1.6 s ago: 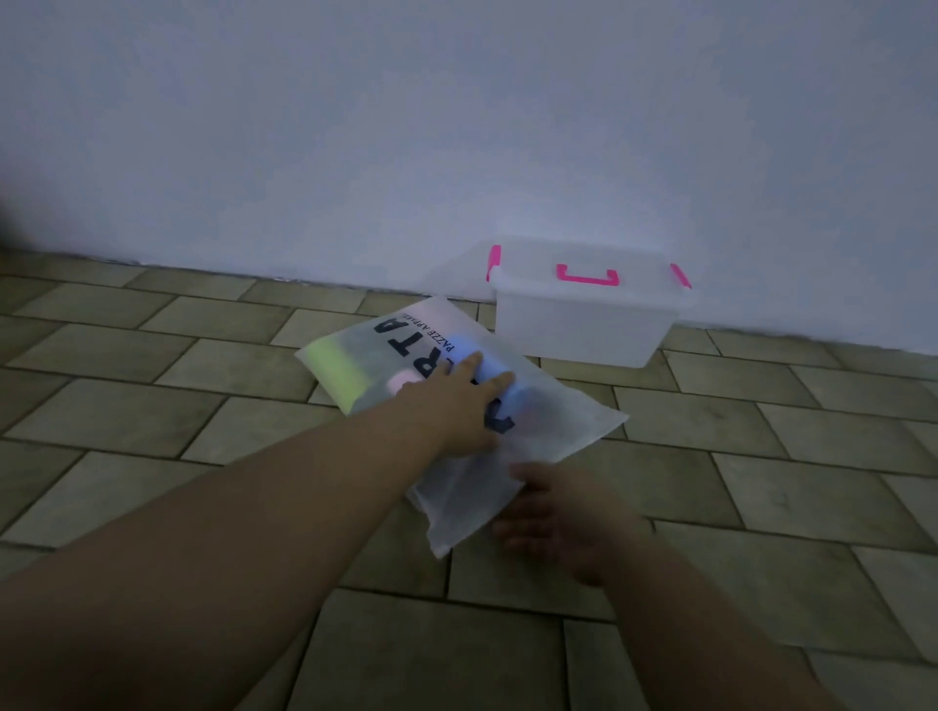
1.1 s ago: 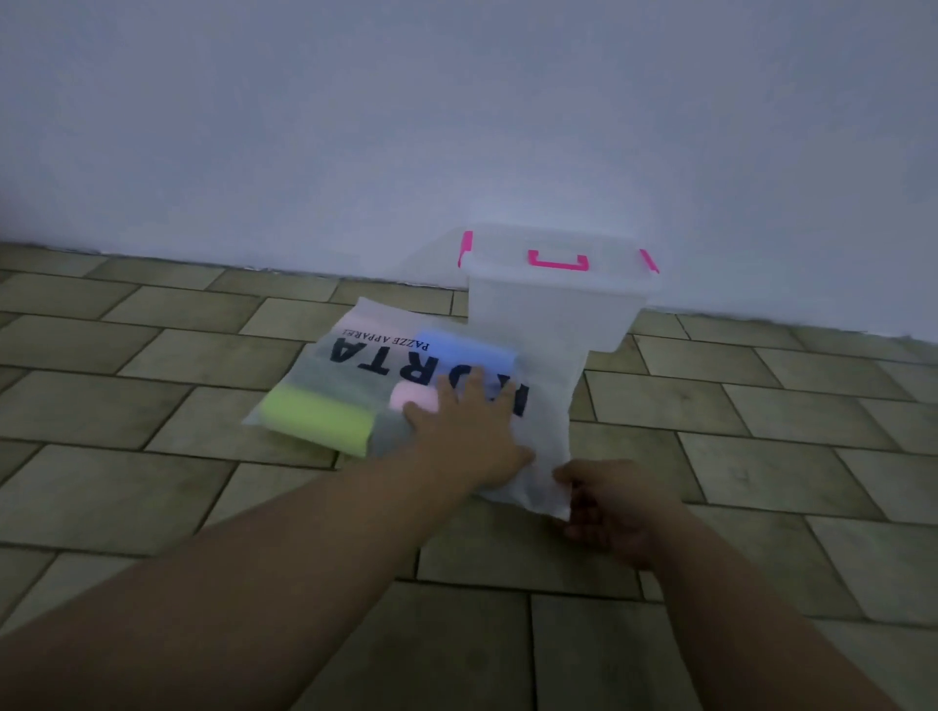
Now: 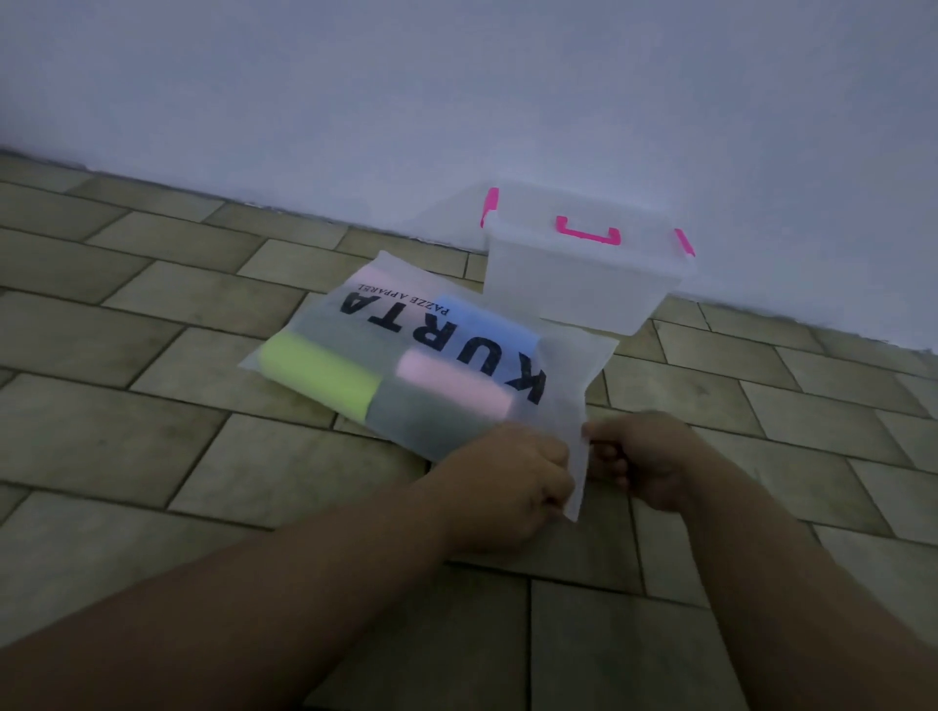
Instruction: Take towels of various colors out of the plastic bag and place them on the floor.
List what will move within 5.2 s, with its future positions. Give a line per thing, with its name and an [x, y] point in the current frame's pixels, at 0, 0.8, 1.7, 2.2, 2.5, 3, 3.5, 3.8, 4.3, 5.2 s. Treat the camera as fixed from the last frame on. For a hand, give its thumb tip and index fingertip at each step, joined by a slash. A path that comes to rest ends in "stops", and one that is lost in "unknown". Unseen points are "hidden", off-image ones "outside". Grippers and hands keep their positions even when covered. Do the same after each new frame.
blue rolled towel: [487, 323] [487, 323] [487, 323] [487, 323] [542, 326] [592, 342] [601, 331] [644, 307] stops
blue rolled towel: [472, 350] [472, 350] [472, 350] [472, 350] [472, 350] [472, 350] [472, 350] [524, 374] [555, 375] [609, 306]
light pink rolled towel: [454, 384] [454, 384] [454, 384] [454, 384] [454, 384] [454, 384] [454, 384] [454, 384] [454, 384] [528, 385]
left hand: [563, 504]/[558, 501] [593, 446]/[603, 396] [579, 392]/[584, 359] [490, 344]/[490, 315] [504, 349]/[499, 320] [504, 355]/[509, 312] [495, 361]/[496, 321] [501, 357]/[494, 307] [504, 399]/[499, 329] [498, 402]/[496, 323]
right hand: [582, 433]/[585, 443] [606, 381]/[598, 396] [597, 461]/[594, 437] [574, 432]/[561, 403] [529, 356]/[529, 318] [593, 394]/[603, 366] [584, 384]/[600, 360] [531, 382]/[537, 360] [552, 390]/[563, 369] [507, 417]/[503, 384]

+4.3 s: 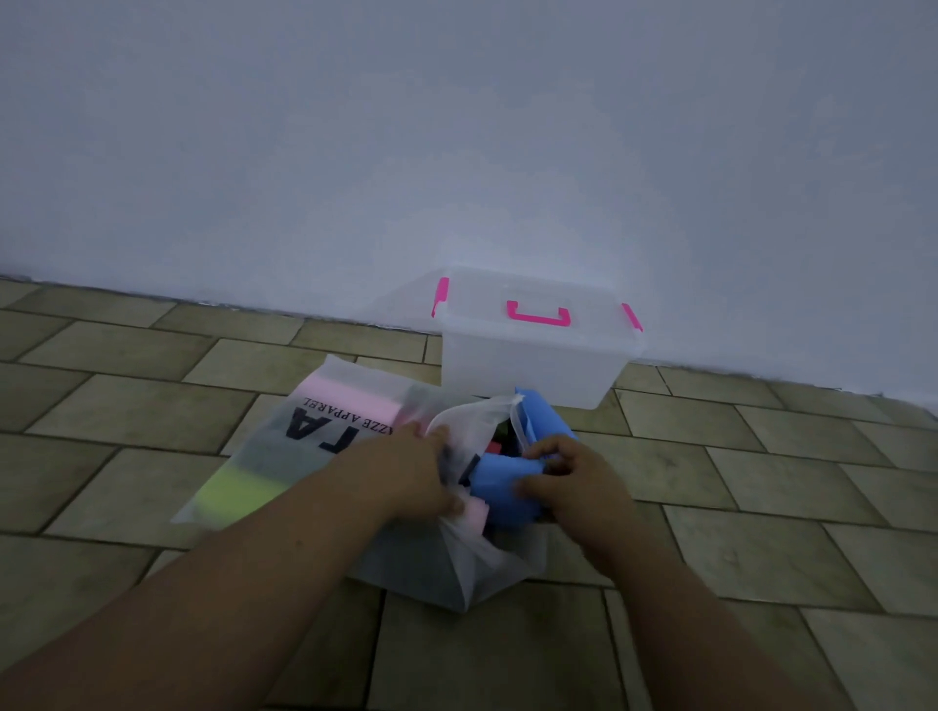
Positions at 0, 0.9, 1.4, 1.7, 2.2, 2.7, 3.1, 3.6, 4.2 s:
blue rolled towel: [507, 485] [542, 432] stops
light pink rolled towel: [467, 515] [472, 507] [556, 519] [648, 431] [601, 437] stops
red rolled towel: [492, 449] [492, 449] [492, 449] [492, 449] [492, 449] [468, 481] [679, 456] [627, 441] [635, 454]
dark green rolled towel: [504, 434] [504, 434] [504, 434] [504, 434] [504, 434] [504, 434] [504, 434] [504, 434] [472, 447]
left hand: [464, 503]/[456, 423] [457, 507]/[452, 418] [450, 516]/[448, 423] [450, 517]/[449, 435] [465, 511]/[447, 435] [463, 515]/[441, 414] [467, 512]/[446, 417] [473, 501]/[450, 417] [466, 433]/[474, 383]
right hand: [513, 489]/[522, 465] [466, 525]/[462, 487] [604, 525]/[586, 496] [663, 453]/[679, 431] [517, 468]/[516, 452] [457, 513]/[474, 463] [688, 471]/[700, 458] [627, 447]/[644, 448] [457, 472]/[462, 445]

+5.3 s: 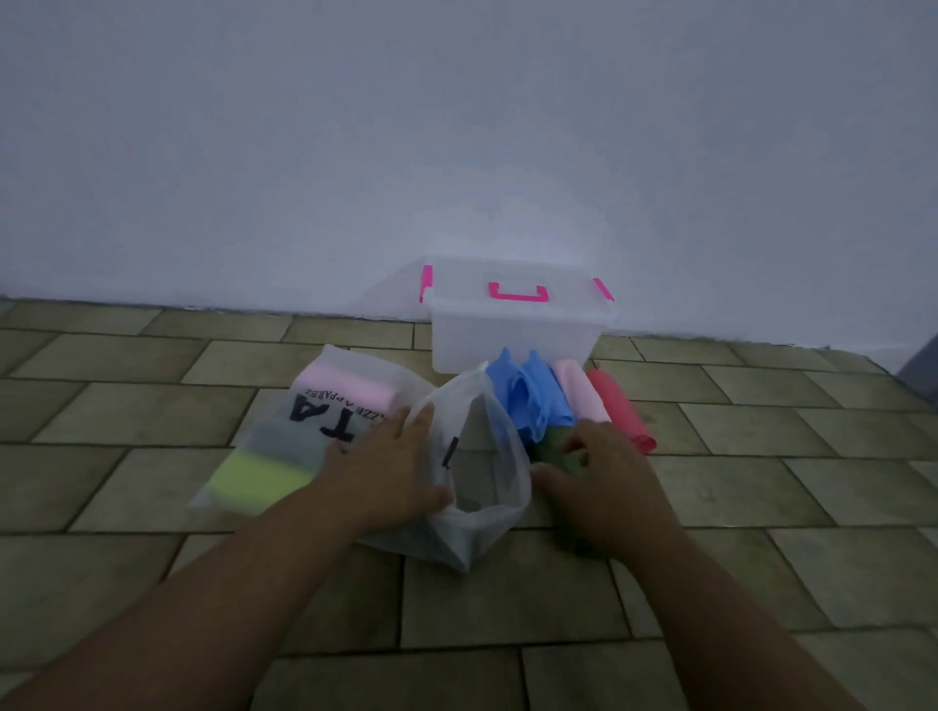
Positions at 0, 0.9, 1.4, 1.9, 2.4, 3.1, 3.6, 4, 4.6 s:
translucent printed plastic bag: [374, 454] [375, 460] [379, 459] [371, 463] [377, 472] [388, 418] [390, 407] [357, 432] [347, 432]
dark green rolled towel: hidden [486, 489] [643, 455] [602, 450] [629, 481] stops
dark green rolled towel: hidden hidden hidden hidden hidden hidden [502, 522] [485, 505] [506, 531]
left hand: [457, 490]/[430, 393] [448, 513]/[430, 408] [448, 516]/[432, 417] [415, 532]/[414, 429] [308, 372]/[295, 378] [325, 263]/[348, 254] [305, 247]/[324, 223] [443, 477]/[458, 370] [479, 470]/[468, 419]
right hand: [521, 470]/[547, 458] [467, 515]/[452, 461] [648, 482]/[672, 465] [567, 443]/[592, 417] [449, 510]/[506, 443] [457, 511]/[503, 448] [456, 513]/[500, 451] [479, 521]/[487, 481] [488, 542]/[501, 494]

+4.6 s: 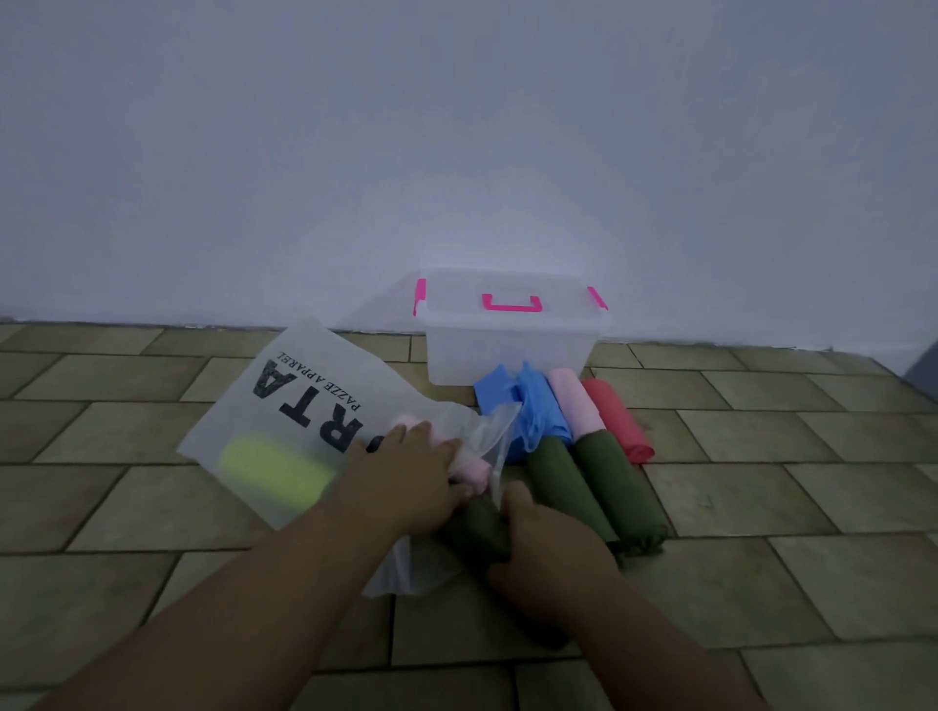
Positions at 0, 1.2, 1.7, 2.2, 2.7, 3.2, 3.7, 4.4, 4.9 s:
translucent printed plastic bag: [340, 447] [342, 454] [351, 459] [354, 460] [351, 468] [357, 471] [361, 471] [384, 469] [403, 408]
dark green rolled towel: [491, 545] [546, 394] stops
light pink rolled towel: [447, 453] [460, 461] [639, 376] [620, 395] stops
dark green rolled towel: hidden hidden hidden hidden [447, 498] [576, 412] [582, 385] [590, 385] [590, 385]
left hand: [472, 483]/[461, 431] [435, 451]/[438, 410] [444, 464]/[444, 429] [423, 474]/[399, 411] [431, 476]/[410, 417] [428, 477]/[403, 447] [426, 501]/[394, 434] [276, 402]/[253, 409] [284, 272]/[291, 283]
right hand: [482, 556]/[494, 507] [446, 463]/[465, 438] [648, 395]/[673, 387] [520, 424]/[523, 421] [408, 510]/[421, 474] [609, 427]/[605, 398] [564, 412]/[580, 390] [471, 532]/[499, 470] [461, 542]/[483, 475]

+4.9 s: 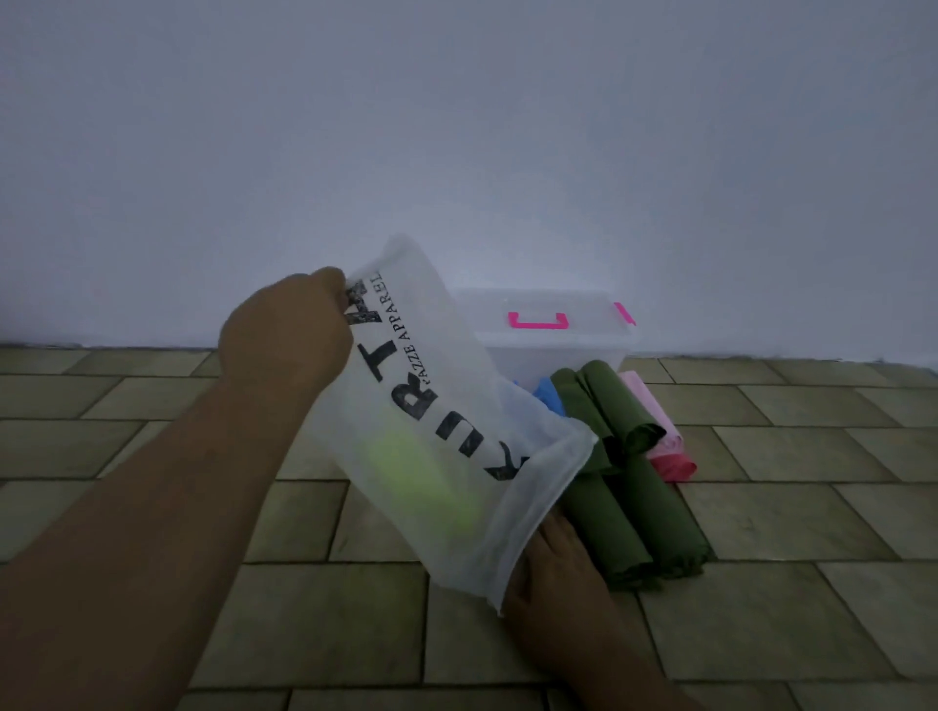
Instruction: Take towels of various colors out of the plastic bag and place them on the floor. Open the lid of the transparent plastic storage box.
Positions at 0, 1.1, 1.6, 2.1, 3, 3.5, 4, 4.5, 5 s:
translucent printed plastic bag: [432, 425] [313, 456] [314, 448] [302, 394] stops
clear lid with pink handle: [538, 318] [538, 318] [538, 318] [538, 318] [538, 318] [538, 318] [538, 318] [539, 314] [726, 311]
yellow-green rolled towel: [422, 481] [548, 503] [519, 497] stops
left hand: [321, 298]/[327, 308] [412, 467]/[366, 442] [449, 500]/[418, 437] [424, 297]/[387, 295] [458, 298]/[454, 315] [453, 295]/[451, 319] [434, 307]/[441, 310] [444, 276]/[449, 293] [469, 333]/[434, 314]
right hand: [491, 560]/[512, 493] [545, 556]/[550, 488] [516, 497]/[538, 409] [517, 453]/[525, 413] [616, 306]/[623, 314] unknown

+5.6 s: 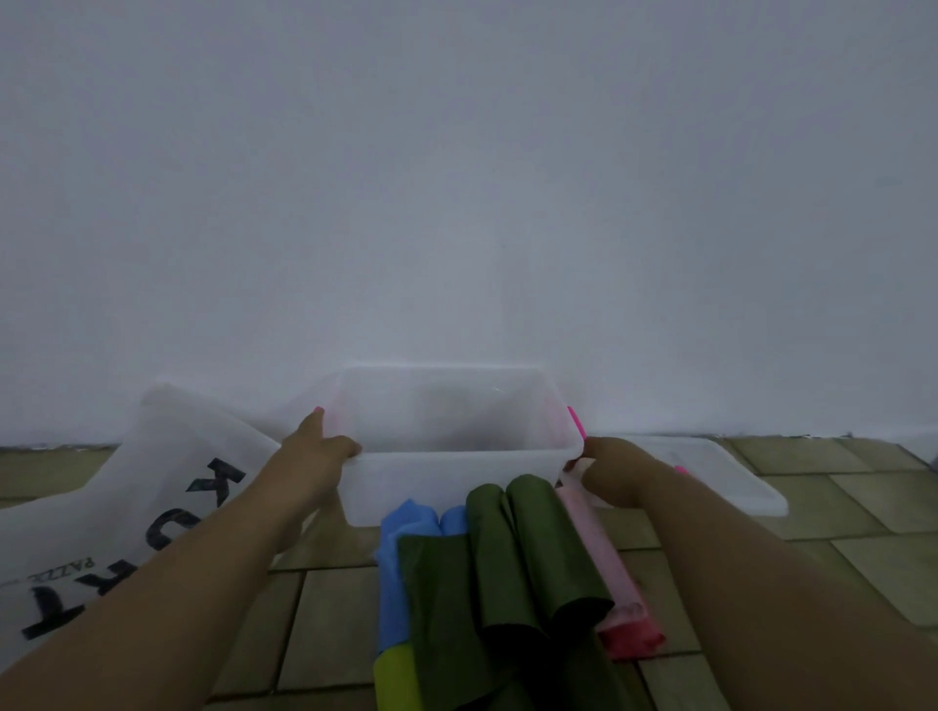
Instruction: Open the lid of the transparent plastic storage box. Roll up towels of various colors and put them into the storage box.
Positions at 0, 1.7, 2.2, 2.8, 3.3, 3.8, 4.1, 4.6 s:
yellow-green rolled towel: [396, 680] [396, 680] outside outside outside outside outside outside
left hand: [352, 440]/[320, 405] [401, 572]/[348, 512] outside outside outside outside/[286, 686] outside/[293, 684] outside
right hand: [582, 469]/[568, 466] [573, 510]/[572, 498] outside outside outside outside outside outside

